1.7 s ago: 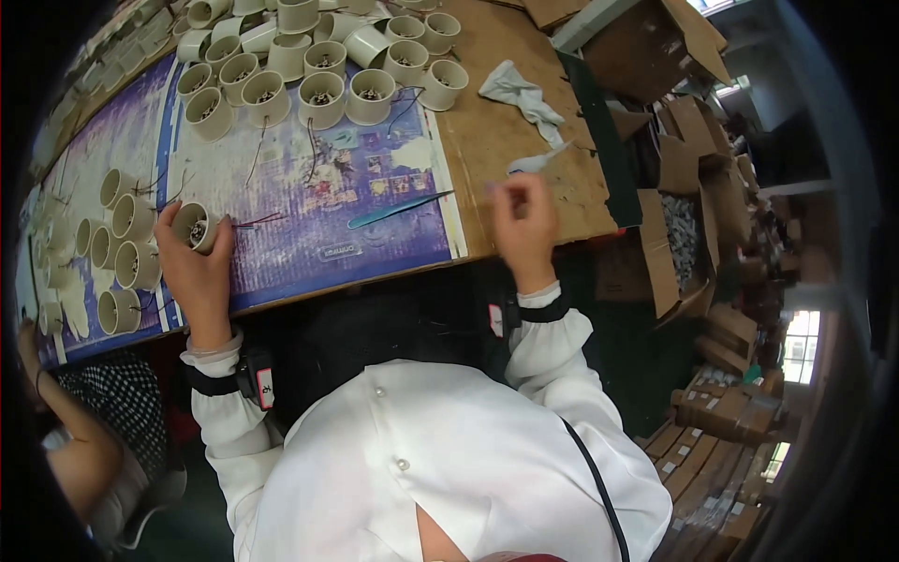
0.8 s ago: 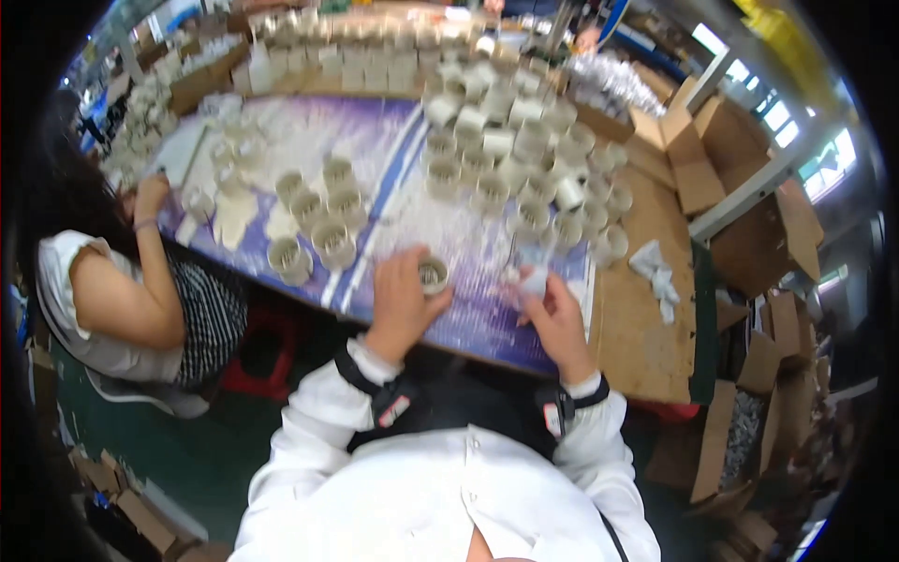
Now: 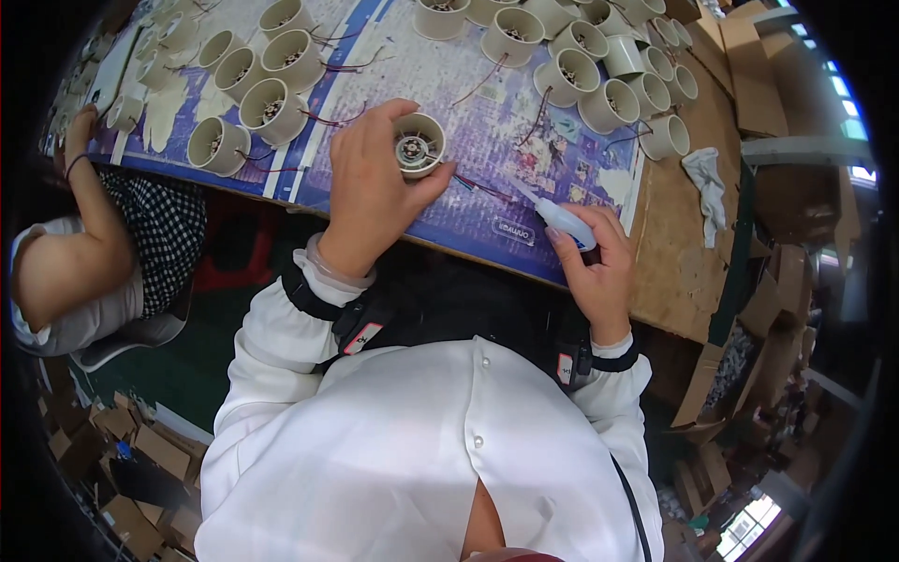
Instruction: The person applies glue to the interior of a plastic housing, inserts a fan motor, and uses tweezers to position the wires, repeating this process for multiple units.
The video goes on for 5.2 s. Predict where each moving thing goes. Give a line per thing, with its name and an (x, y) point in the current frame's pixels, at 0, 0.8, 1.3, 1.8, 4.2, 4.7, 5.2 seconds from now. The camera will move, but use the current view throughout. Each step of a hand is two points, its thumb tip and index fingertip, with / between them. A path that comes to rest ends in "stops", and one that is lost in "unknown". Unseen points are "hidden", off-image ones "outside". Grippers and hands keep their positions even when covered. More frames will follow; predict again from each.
right hand: (557, 229)/(564, 207) (538, 236)/(546, 209) (539, 234)/(548, 207) (548, 231)/(558, 204) (567, 226)/(581, 199) (568, 224)/(581, 196) unknown

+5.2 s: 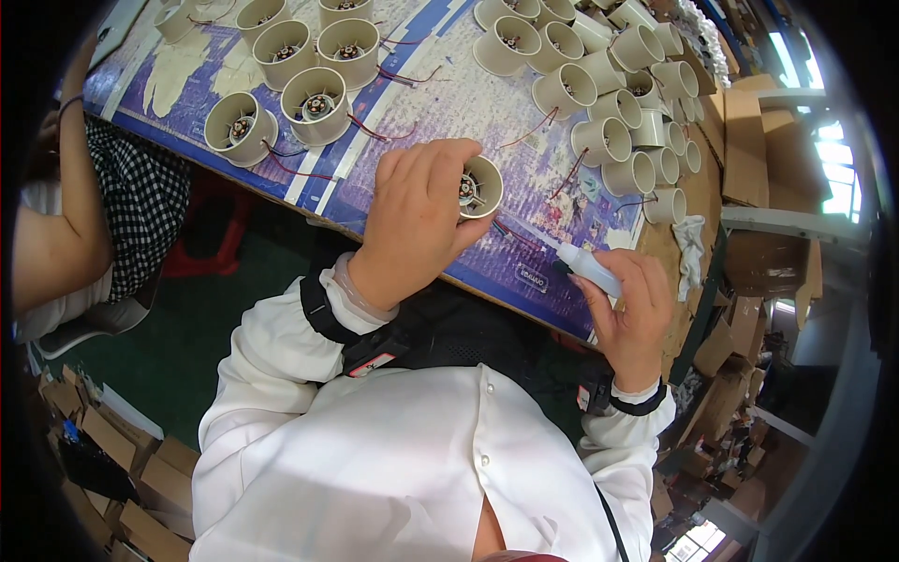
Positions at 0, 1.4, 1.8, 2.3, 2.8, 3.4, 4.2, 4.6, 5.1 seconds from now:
cream plastic housing with motor and wires: (475, 188) (385, 90) stops
cream plastic housing with motor and wires: (601, 142) (601, 142) (601, 142) (606, 140) (515, 164) (476, 167) (501, 149) (541, 148) (540, 165)
small white glue bottle: hidden (643, 285) (647, 281) (660, 290) stops
left hand: (483, 211)/(478, 150) (411, 113)/(401, 61) (498, 140)/(498, 99) (585, 161)/(604, 131) (522, 171)/(521, 155) (478, 210)/(491, 127) (519, 185)/(511, 113) (502, 159)/(495, 106) (528, 128)/(524, 140)

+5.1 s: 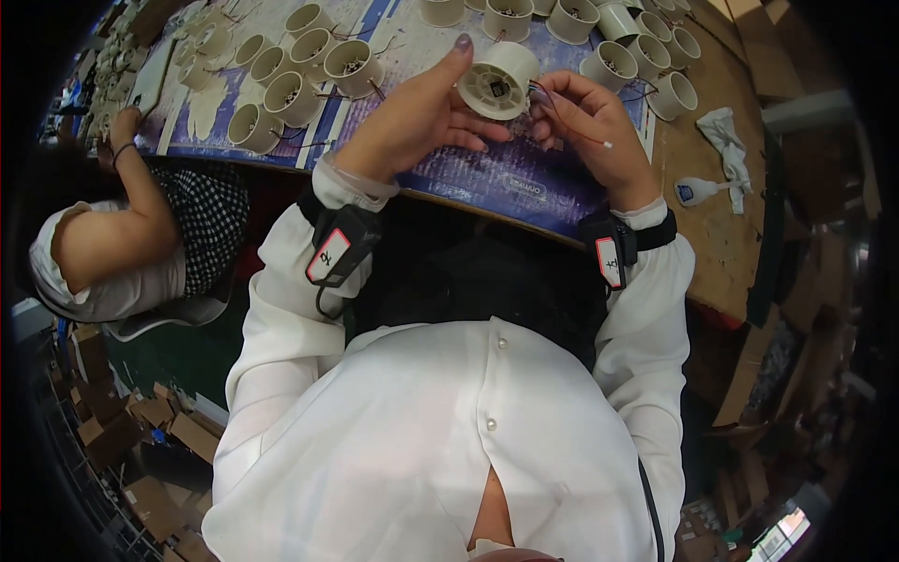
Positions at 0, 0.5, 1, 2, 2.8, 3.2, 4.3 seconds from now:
cream plastic housing with motor and wires: (497, 81) (470, 115) (460, 132) (465, 123) (467, 124) (452, 114) (444, 107)
left hand: (461, 51)/(487, 71) (478, 144)/(486, 82) (469, 159)/(474, 96) (474, 154)/(473, 88) (475, 155)/(473, 90) (465, 142)/(458, 73) (473, 126)/(451, 72)
right hand: (543, 98)/(527, 96) (512, 131)/(506, 119) (504, 144)/(500, 132) (501, 140)/(499, 118) (505, 136)/(501, 122) (501, 139)/(497, 125) (495, 143)/(488, 125)

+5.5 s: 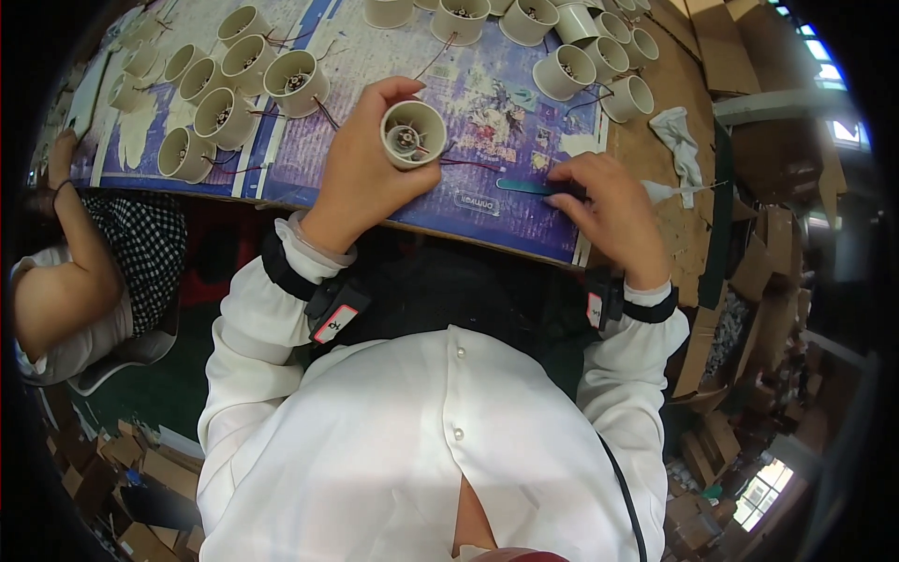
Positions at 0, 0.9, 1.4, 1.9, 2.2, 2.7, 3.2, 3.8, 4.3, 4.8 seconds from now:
teal tweezers: (542, 188) (446, 107) (436, 102) (444, 104) (449, 103) (448, 99) (450, 99) (456, 119) (453, 127) hidden
left hand: (434, 158)/(411, 86) (425, 163)/(416, 103) (428, 171)/(415, 102) stops
right hand: (563, 190)/(558, 175) (465, 125)/(460, 105) (452, 126)/(452, 108) (453, 131)/(459, 108) (456, 130)/(463, 106) (454, 129)/(461, 106) (454, 125)/(462, 102) (460, 135)/(470, 116) (459, 145)/(467, 125) unknown

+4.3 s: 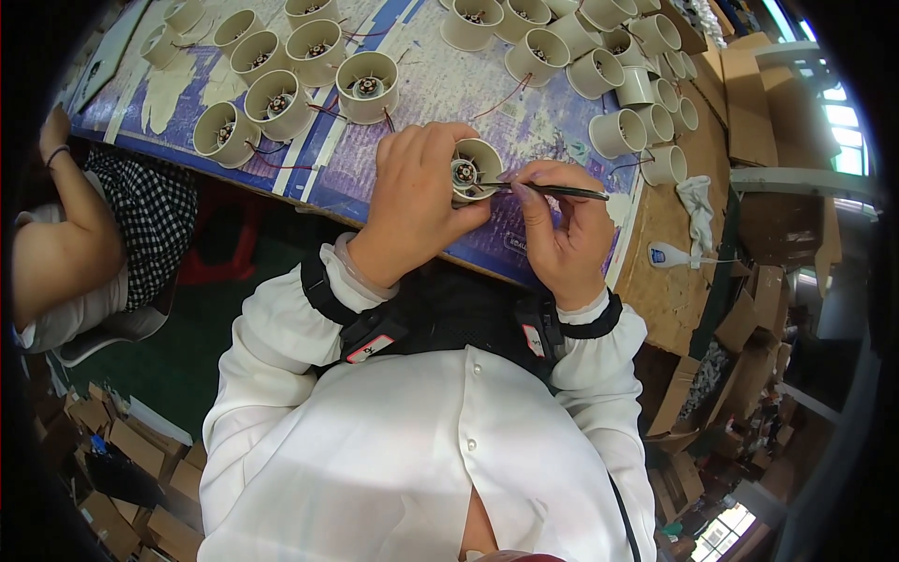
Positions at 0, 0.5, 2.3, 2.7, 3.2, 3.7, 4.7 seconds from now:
teal tweezers: (545, 190) hidden (546, 201) (546, 204) (548, 203) (536, 209) (539, 194)

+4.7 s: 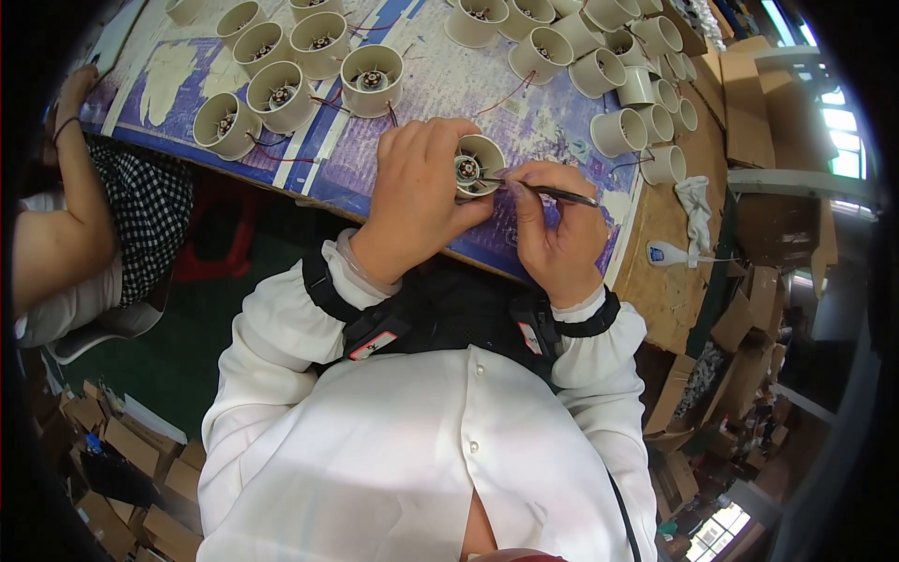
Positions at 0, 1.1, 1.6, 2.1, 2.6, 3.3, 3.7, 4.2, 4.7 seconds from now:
cream plastic housing with motor and wires: (476, 166) (476, 165) (476, 165) (476, 166) (476, 166) (462, 164) (433, 138) (454, 140) (450, 144)
small white glue bottle: (667, 254) (667, 254) (667, 254) (667, 254) (667, 254) (667, 254) (667, 254) (657, 244) (588, 249)
teal tweezers: (542, 190) (546, 177) (545, 177) (544, 180) (543, 183) (576, 184) (583, 250) (598, 257) hidden

